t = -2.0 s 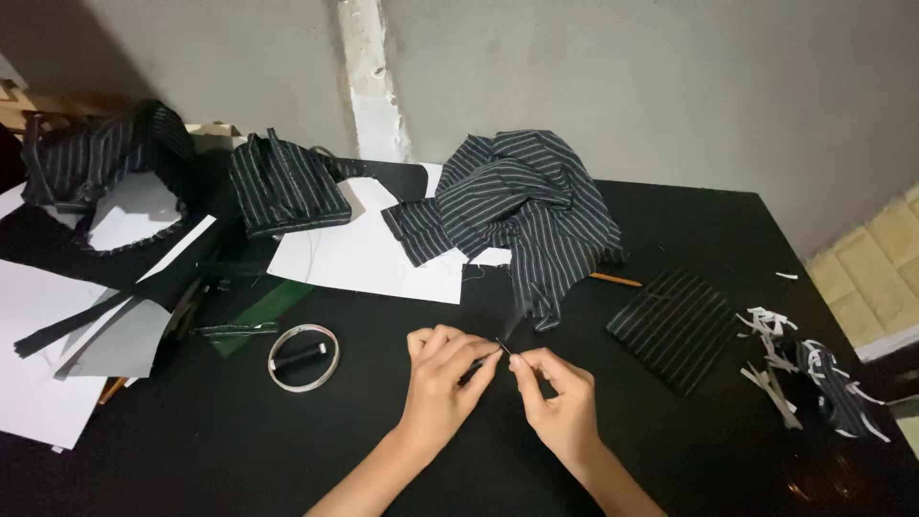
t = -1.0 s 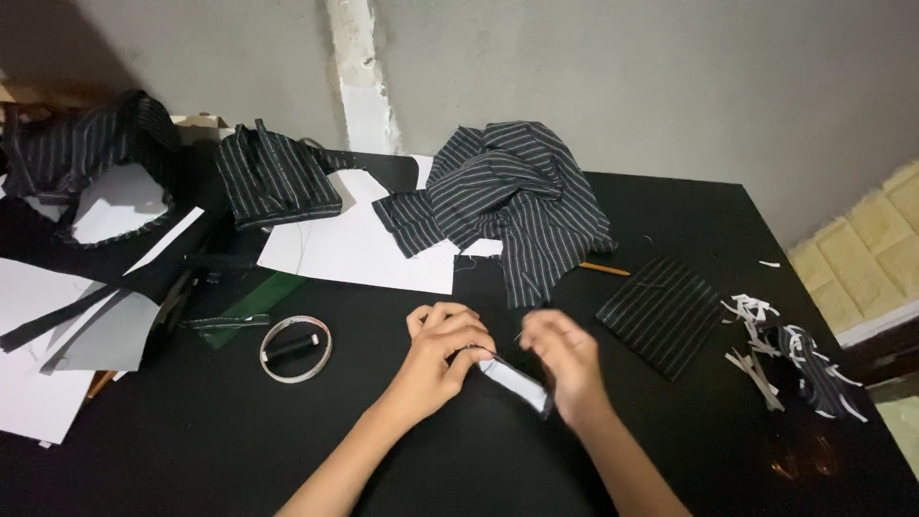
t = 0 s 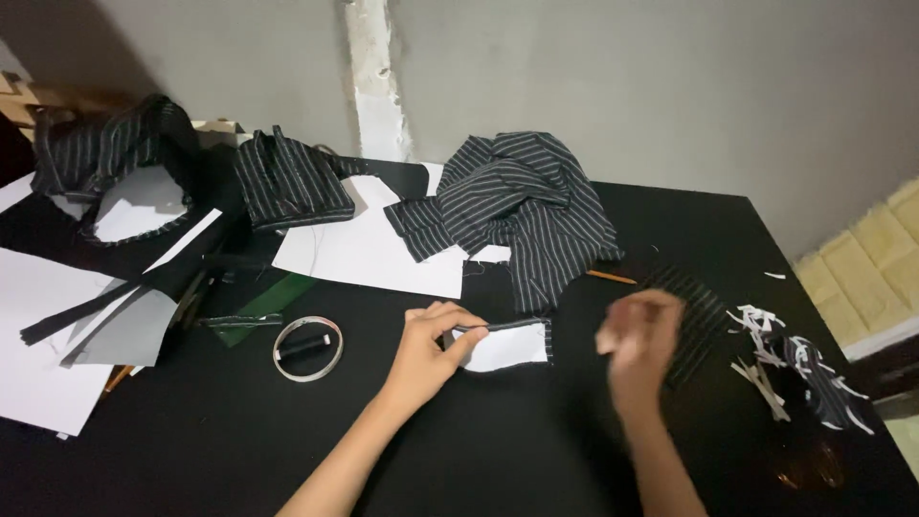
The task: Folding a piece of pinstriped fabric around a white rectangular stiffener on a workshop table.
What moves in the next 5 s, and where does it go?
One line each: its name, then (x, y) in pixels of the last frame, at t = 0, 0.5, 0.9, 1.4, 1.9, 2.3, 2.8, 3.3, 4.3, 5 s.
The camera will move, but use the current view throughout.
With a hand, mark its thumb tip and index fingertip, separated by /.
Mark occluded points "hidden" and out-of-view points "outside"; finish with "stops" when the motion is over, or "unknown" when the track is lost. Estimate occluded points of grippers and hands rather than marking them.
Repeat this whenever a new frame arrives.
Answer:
small pinstriped fabric panel with white stiffener: (498, 345) (508, 368) (512, 379) (513, 382) (516, 381) (513, 380) (517, 387) (520, 388) (426, 282) (477, 305)
left hand: (487, 334)/(488, 332) (487, 338)/(493, 346) (485, 342)/(497, 355) (490, 347)/(499, 358) (492, 345)/(503, 356) (494, 348)/(506, 352) (501, 362)/(504, 361) (504, 364)/(506, 361) (403, 283)/(402, 287) (459, 305)/(455, 295)
right hand: (635, 305)/(629, 305) (585, 330)/(578, 334) (525, 340)/(512, 348) (521, 342)/(506, 351) (531, 339)/(510, 352) (520, 346)/(515, 357) (510, 356)/(507, 368) (512, 369)/(509, 356) (527, 350)/(522, 371) (560, 316)/(559, 297)

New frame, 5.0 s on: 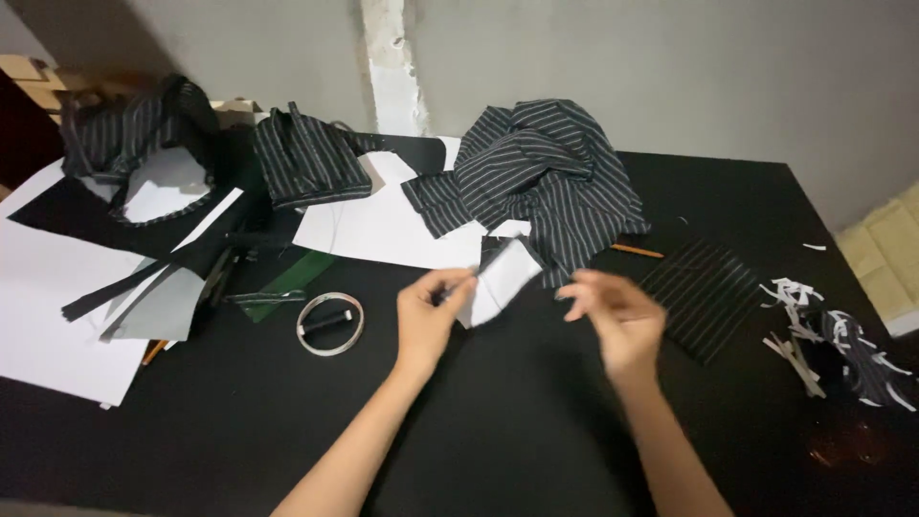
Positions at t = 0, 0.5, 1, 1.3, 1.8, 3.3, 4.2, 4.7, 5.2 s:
small pinstriped fabric panel with white stiffener: (494, 283) (523, 314) (520, 312) (523, 305) (523, 303) (534, 333) (515, 331) (518, 332) (524, 352)
left hand: (476, 283)/(472, 272) (513, 316)/(512, 305) (513, 315)/(511, 307) (508, 316)/(517, 312) (507, 310)/(507, 305) (514, 316)/(514, 320) (495, 308)/(497, 314) (503, 312)/(507, 310) (511, 327)/(518, 329)
right hand: (579, 292)/(578, 274) (524, 320)/(520, 311) (526, 320)/(518, 313) (527, 320)/(516, 313) (522, 321)/(519, 324) (536, 302)/(525, 302) (753, 295)/(770, 274) (632, 285)/(644, 265) (618, 270)/(607, 282)

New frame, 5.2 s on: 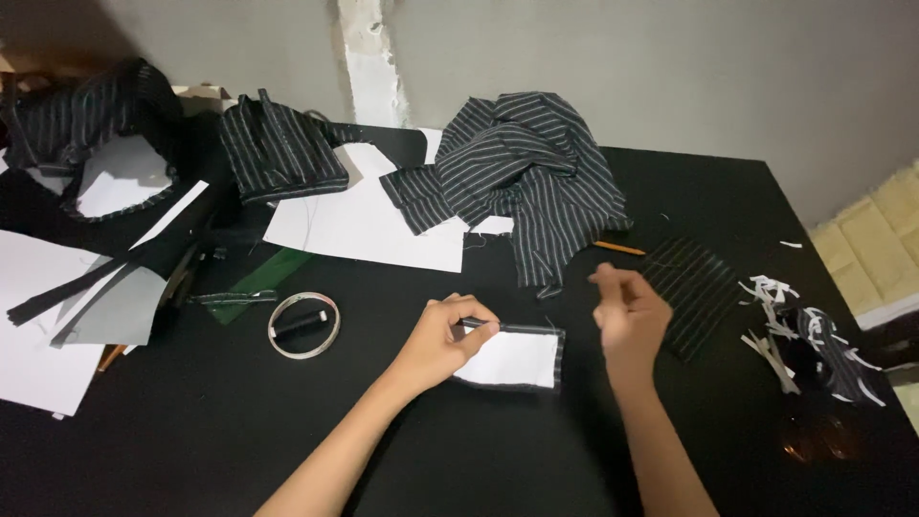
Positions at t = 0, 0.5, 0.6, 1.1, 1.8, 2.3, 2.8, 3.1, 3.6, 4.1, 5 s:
small pinstriped fabric panel with white stiffener: (507, 356) (482, 344) (496, 365) (501, 351) (505, 348) (514, 340) (541, 296) (586, 280) (512, 312) (532, 301) (546, 304)
left hand: (494, 330)/(501, 333) (472, 306)/(473, 316) (492, 323)/(492, 337) (487, 312)/(491, 325) (487, 307)/(491, 312) (501, 326)/(496, 315) (492, 322)/(488, 334) (463, 315)/(454, 339) (495, 310)/(501, 315) (498, 313)/(505, 325) (437, 274)/(414, 222)
right hand: (603, 271)/(591, 284) (764, 289)/(772, 260) (777, 298)/(780, 267) (517, 341)/(508, 334) (500, 321)/(499, 319) (505, 319)/(503, 309) (558, 293)/(552, 287) (605, 272)/(602, 270) (519, 312)/(513, 303) (550, 296)/(545, 288) (572, 293)/(569, 285)

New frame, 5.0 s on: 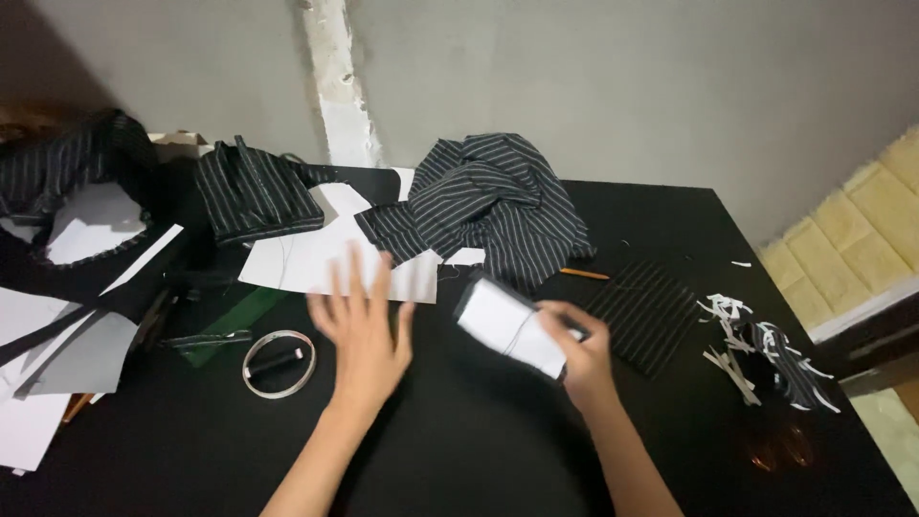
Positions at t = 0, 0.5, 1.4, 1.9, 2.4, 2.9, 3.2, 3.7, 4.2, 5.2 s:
small pinstriped fabric panel with white stiffener: (515, 329) (474, 366) (493, 377) (496, 386) (499, 390) (497, 393) (493, 393) (491, 399) (503, 399) (468, 380)
left hand: (409, 304)/(384, 255) (457, 352)/(467, 355) (457, 347)/(474, 357) (455, 359)/(478, 361) (458, 356)/(481, 361) (463, 356)/(483, 366) (459, 356)/(483, 367) (460, 357)/(480, 378) (480, 375)/(485, 373) (471, 355)/(471, 350)
right hand: (539, 317)/(537, 309) (663, 275)/(653, 263) (492, 347)/(487, 351) (511, 347)/(489, 357) (514, 346)/(489, 361) (510, 350)/(490, 364) (503, 350)/(491, 364) (500, 359)/(489, 376) (499, 360)/(492, 359) (475, 362)/(469, 362)

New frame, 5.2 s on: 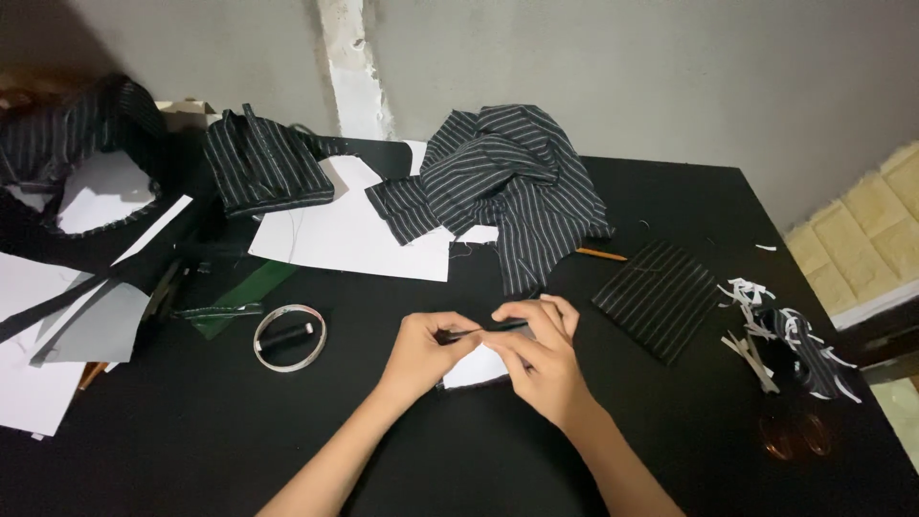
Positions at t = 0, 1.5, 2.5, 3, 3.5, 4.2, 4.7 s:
small pinstriped fabric panel with white stiffener: (481, 360) (488, 337) (492, 329) (488, 319) (408, 274) (496, 363) (486, 348)
left hand: (484, 336)/(484, 330) (483, 326)/(478, 319) (490, 340)/(486, 336) (476, 327)/(480, 324) (397, 279)/(397, 276) (486, 343)/(483, 329) (471, 326)/(475, 322)
right hand: (489, 343)/(483, 342) (499, 333)/(488, 327) (501, 333)/(494, 334) (498, 334)/(498, 347) (489, 337)/(471, 325) (492, 344)/(485, 345) (602, 275)/(579, 271)

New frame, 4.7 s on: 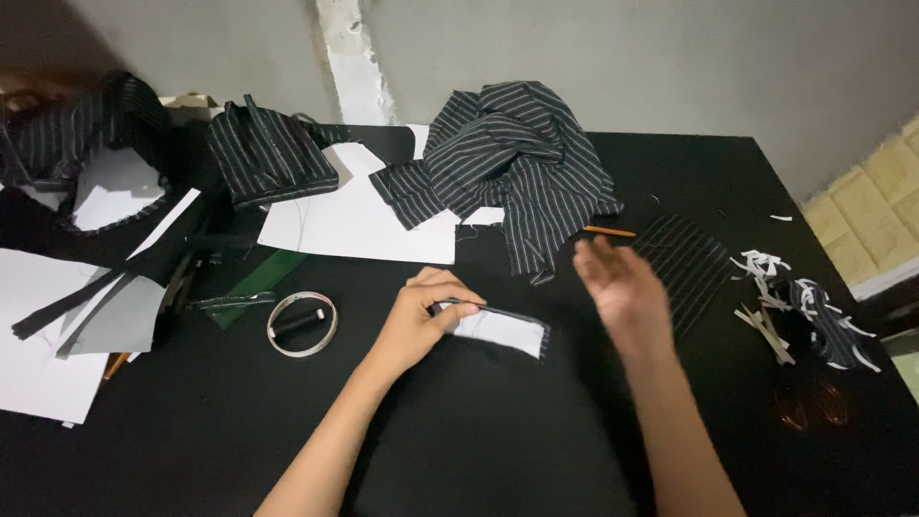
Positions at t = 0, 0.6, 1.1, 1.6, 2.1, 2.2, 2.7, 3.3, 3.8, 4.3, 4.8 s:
small pinstriped fabric panel with white stiffener: (494, 329) (488, 324) (497, 328) (493, 322) (490, 324) (491, 322) (483, 336) (486, 350) stops
right hand: (609, 252)/(586, 249) (679, 240)/(678, 243) (612, 249)/(607, 248) (602, 255)/(597, 252) (591, 259)/(584, 261) (592, 259)/(588, 259) (525, 292)/(519, 293) (503, 313)/(495, 313) (502, 314)/(491, 314) (511, 314)/(493, 320) (511, 313)/(497, 317)

